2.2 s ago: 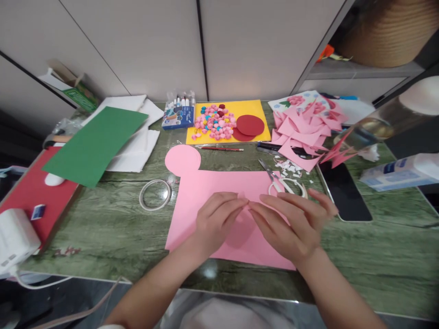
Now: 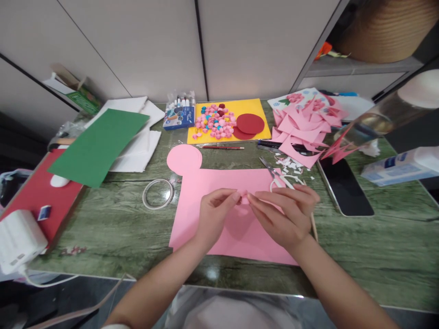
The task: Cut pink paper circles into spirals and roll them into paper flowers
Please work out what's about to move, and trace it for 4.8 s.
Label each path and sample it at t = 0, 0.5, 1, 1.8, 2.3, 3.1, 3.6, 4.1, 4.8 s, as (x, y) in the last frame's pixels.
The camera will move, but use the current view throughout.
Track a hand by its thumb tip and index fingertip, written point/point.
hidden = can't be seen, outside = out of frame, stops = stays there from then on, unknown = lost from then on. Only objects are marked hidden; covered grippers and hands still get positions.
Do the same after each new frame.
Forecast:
rolled pink paper flower: (244, 196) (243, 196) (243, 197) (245, 195) (243, 192) (243, 191) (236, 185) (237, 186) (240, 190)
wooden stick: (313, 223) (313, 223) (313, 223) (313, 223) (313, 223) (313, 223) (313, 215) (284, 191) (263, 215)
left hand: (239, 196)/(242, 195) (240, 197)/(244, 194) (239, 198)/(245, 195) (247, 197)/(247, 196) (245, 195)/(244, 194) (242, 193)/(243, 190) (236, 186)/(237, 186) (237, 187)/(238, 187) (241, 192)/(243, 190)
right hand: (252, 201)/(249, 203) (250, 198)/(248, 196) (249, 197)/(248, 196) (247, 195)/(248, 196) (246, 192)/(247, 194) (254, 187)/(255, 187) (305, 195)/(308, 191) (294, 178)/(291, 171) (244, 192)/(253, 188)

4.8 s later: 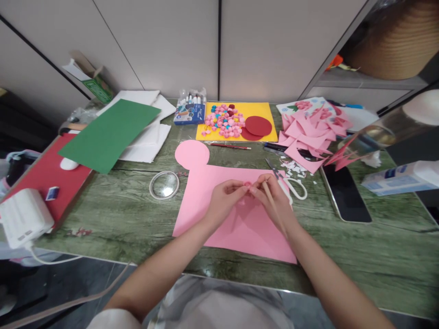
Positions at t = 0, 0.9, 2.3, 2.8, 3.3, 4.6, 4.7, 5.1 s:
wooden stick: (274, 207) (277, 208) (279, 224) (286, 224) (282, 219) (282, 225) (275, 224) (268, 225)
right hand: (252, 188)/(260, 185) (252, 190)/(262, 184) (254, 196)/(258, 199) (256, 196)/(259, 200) (255, 197)/(255, 194) (253, 202)/(261, 204) (251, 201)/(256, 198) (254, 202)/(252, 200)

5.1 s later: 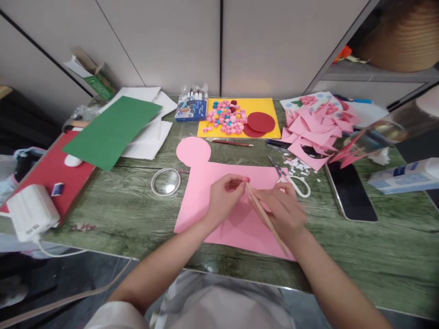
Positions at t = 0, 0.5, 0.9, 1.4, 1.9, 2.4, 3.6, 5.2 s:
rolled pink paper flower: (246, 181) (249, 184) (248, 182) (250, 184) (253, 185) stops
wooden stick: (269, 222) (269, 224) (271, 222) (271, 225) (275, 199) (289, 207) (279, 199) (287, 189)
left hand: (246, 183)/(247, 180) (249, 186)/(250, 183) (247, 185)/(248, 182) (250, 186)/(250, 184) (254, 189)/(255, 187) (256, 195)/(256, 191) (253, 191)/(254, 187) (252, 185)/(255, 187)
right hand: (255, 199)/(253, 197) (252, 198)/(261, 206) (252, 197)/(253, 195) (255, 197)/(263, 205) (255, 187)/(263, 181) (256, 194)/(264, 187) (253, 189)/(261, 184) (259, 180)/(259, 180)

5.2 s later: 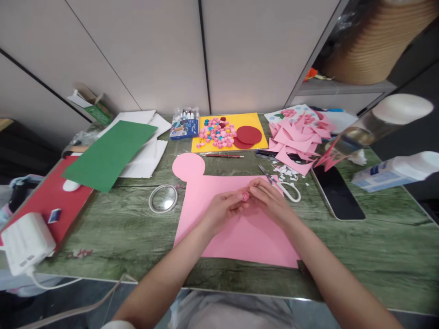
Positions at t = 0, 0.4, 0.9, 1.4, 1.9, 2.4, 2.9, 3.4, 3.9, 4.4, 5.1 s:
wooden stick: (276, 196) (262, 206) (261, 211) (269, 210) (269, 206) (262, 210) (271, 198) (270, 198) (267, 203) (264, 204) (262, 204)
right hand: (250, 190)/(250, 190) (245, 197)/(244, 189) (246, 197)/(243, 191) (247, 197)/(250, 194) (247, 193)/(247, 190) (244, 198)/(246, 192) (254, 187)/(252, 186) (253, 187)/(251, 186) (251, 189)/(250, 187) (248, 191)/(249, 188) (247, 193)/(248, 189)

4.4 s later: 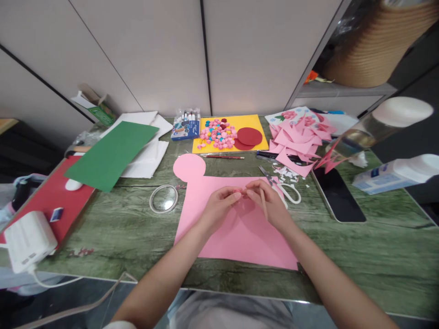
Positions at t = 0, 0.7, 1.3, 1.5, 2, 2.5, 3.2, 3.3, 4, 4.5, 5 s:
left hand: (241, 195)/(242, 192) (241, 197)/(241, 195) (242, 198)/(241, 195) (241, 196)/(242, 193) (237, 192)/(240, 187) (238, 192)/(239, 188) (237, 194)/(234, 185) (237, 195)/(234, 186) (241, 196)/(242, 192) (245, 201)/(242, 192) (246, 203)/(239, 193)

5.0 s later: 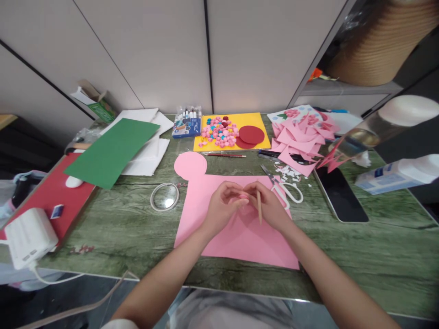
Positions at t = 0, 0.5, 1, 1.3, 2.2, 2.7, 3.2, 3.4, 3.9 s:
wooden stick: (259, 207) (266, 204) (268, 202) (273, 191) (273, 191) (260, 204) (260, 206) (264, 205) hidden
left hand: (249, 202)/(241, 192) (248, 201)/(246, 194) (249, 202)/(245, 187) (251, 204)/(245, 191) (244, 195)/(241, 191) (245, 197)/(244, 192) (237, 198)/(240, 188) (241, 197)/(241, 189) (246, 197)/(246, 191)
right hand: (246, 196)/(247, 194) (250, 191)/(250, 190) (249, 196)/(249, 190) (259, 183)/(255, 185) (258, 184)/(258, 186) (245, 194)/(247, 191) stops

